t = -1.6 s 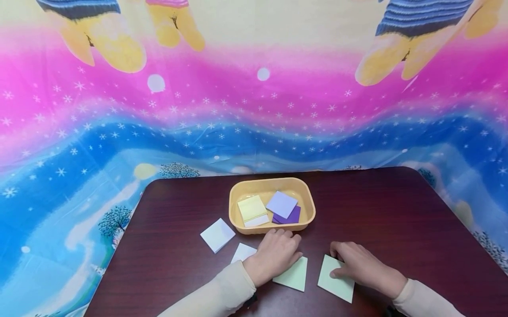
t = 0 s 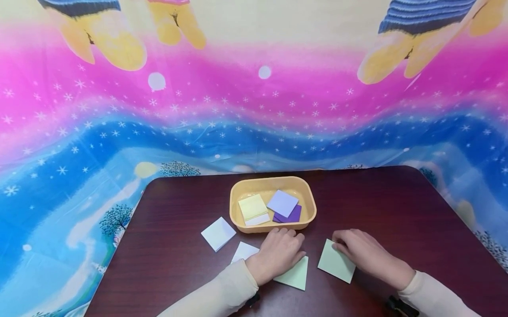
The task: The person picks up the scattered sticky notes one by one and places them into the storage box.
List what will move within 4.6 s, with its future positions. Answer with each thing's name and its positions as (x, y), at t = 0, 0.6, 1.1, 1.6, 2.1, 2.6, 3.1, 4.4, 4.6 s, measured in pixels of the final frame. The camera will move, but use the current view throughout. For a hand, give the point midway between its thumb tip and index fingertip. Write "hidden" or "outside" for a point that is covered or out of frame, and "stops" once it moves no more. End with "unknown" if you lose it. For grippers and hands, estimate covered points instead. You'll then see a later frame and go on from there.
pale green sticky note pad: (337, 261) (338, 254) (339, 248) (338, 243) (338, 240) (337, 237) (334, 233) (324, 222) (323, 220)
left hand: (304, 250) (307, 248) (310, 245) (309, 240) (310, 238) (308, 234) (304, 230) (295, 223) (294, 222)
right hand: (339, 249) (341, 244) (341, 238) (340, 233) (341, 230) (339, 227) (335, 224) (326, 212) (324, 210)

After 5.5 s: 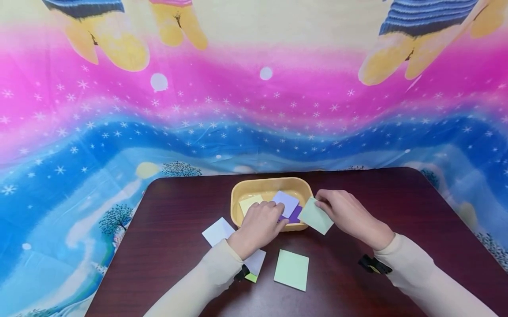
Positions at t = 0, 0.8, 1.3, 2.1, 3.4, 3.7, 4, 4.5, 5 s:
pale green sticky note pad: (316, 216) (312, 213) (310, 210) (302, 207) (287, 202) (285, 205) (285, 206) stops
left hand: (285, 220) (282, 217) (279, 216) (273, 212) (265, 207) stops
right hand: (319, 206) (315, 202) (311, 200) (305, 196) (290, 191) (288, 193) (288, 197) stops

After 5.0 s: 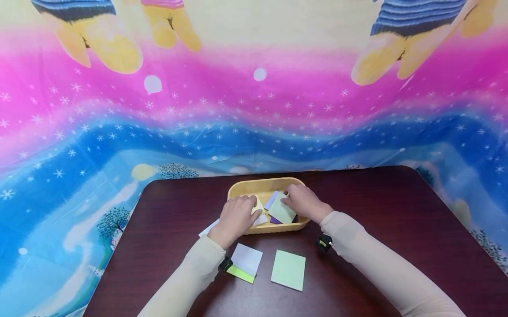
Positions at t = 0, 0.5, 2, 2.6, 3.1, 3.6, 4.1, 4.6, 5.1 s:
left hand: (260, 209) (260, 210) (261, 212) (260, 216) (259, 218) (258, 222) (253, 226) (250, 229) (243, 229)
right hand: (284, 198) (284, 197) (281, 203) (279, 209) (278, 212) (276, 219) (271, 224) (268, 229) (264, 232)

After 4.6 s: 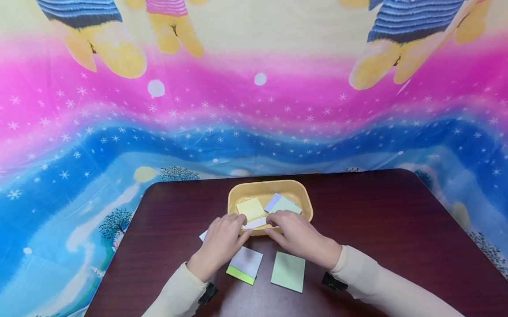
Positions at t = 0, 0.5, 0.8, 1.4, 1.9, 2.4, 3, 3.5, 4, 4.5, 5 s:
white sticky note pad: (203, 236) (203, 236) (203, 236) (203, 236) (203, 236) (203, 236) (203, 236) (218, 237) stops
left hand: (250, 230) (244, 230) (240, 230) (231, 231) (226, 231) (219, 230) (216, 232) (212, 242) (212, 244) (212, 242) (212, 237)
right hand: (268, 230) (264, 233) (262, 235) (258, 240) (254, 245) (250, 248) (245, 253) stops

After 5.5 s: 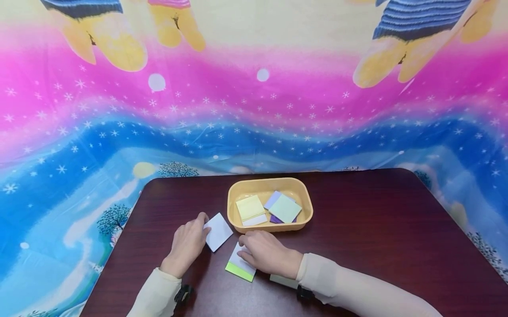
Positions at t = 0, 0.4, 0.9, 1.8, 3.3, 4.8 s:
white sticky note pad: (217, 232) (216, 232) (214, 231) (211, 228) (212, 217) (227, 207)
left hand: (210, 227) (210, 225) (208, 225) (205, 222) (204, 211) (220, 202)
right hand: (241, 251) (241, 250) (240, 248) (238, 248) (243, 239) (253, 227)

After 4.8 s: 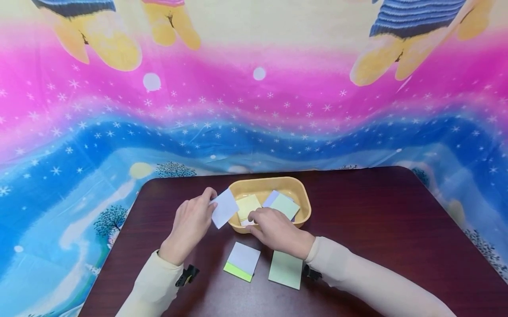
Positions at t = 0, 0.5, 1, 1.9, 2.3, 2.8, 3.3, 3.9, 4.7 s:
white sticky note pad: (224, 208) (228, 207) (234, 205) (244, 203) (248, 206) (250, 210) stops
left hand: (217, 203) (222, 200) (229, 198) (239, 196) (245, 199) (248, 204) (248, 205) (253, 203) (255, 200)
right hand: (250, 227) (257, 223) (261, 219) (267, 211) (270, 210) stops

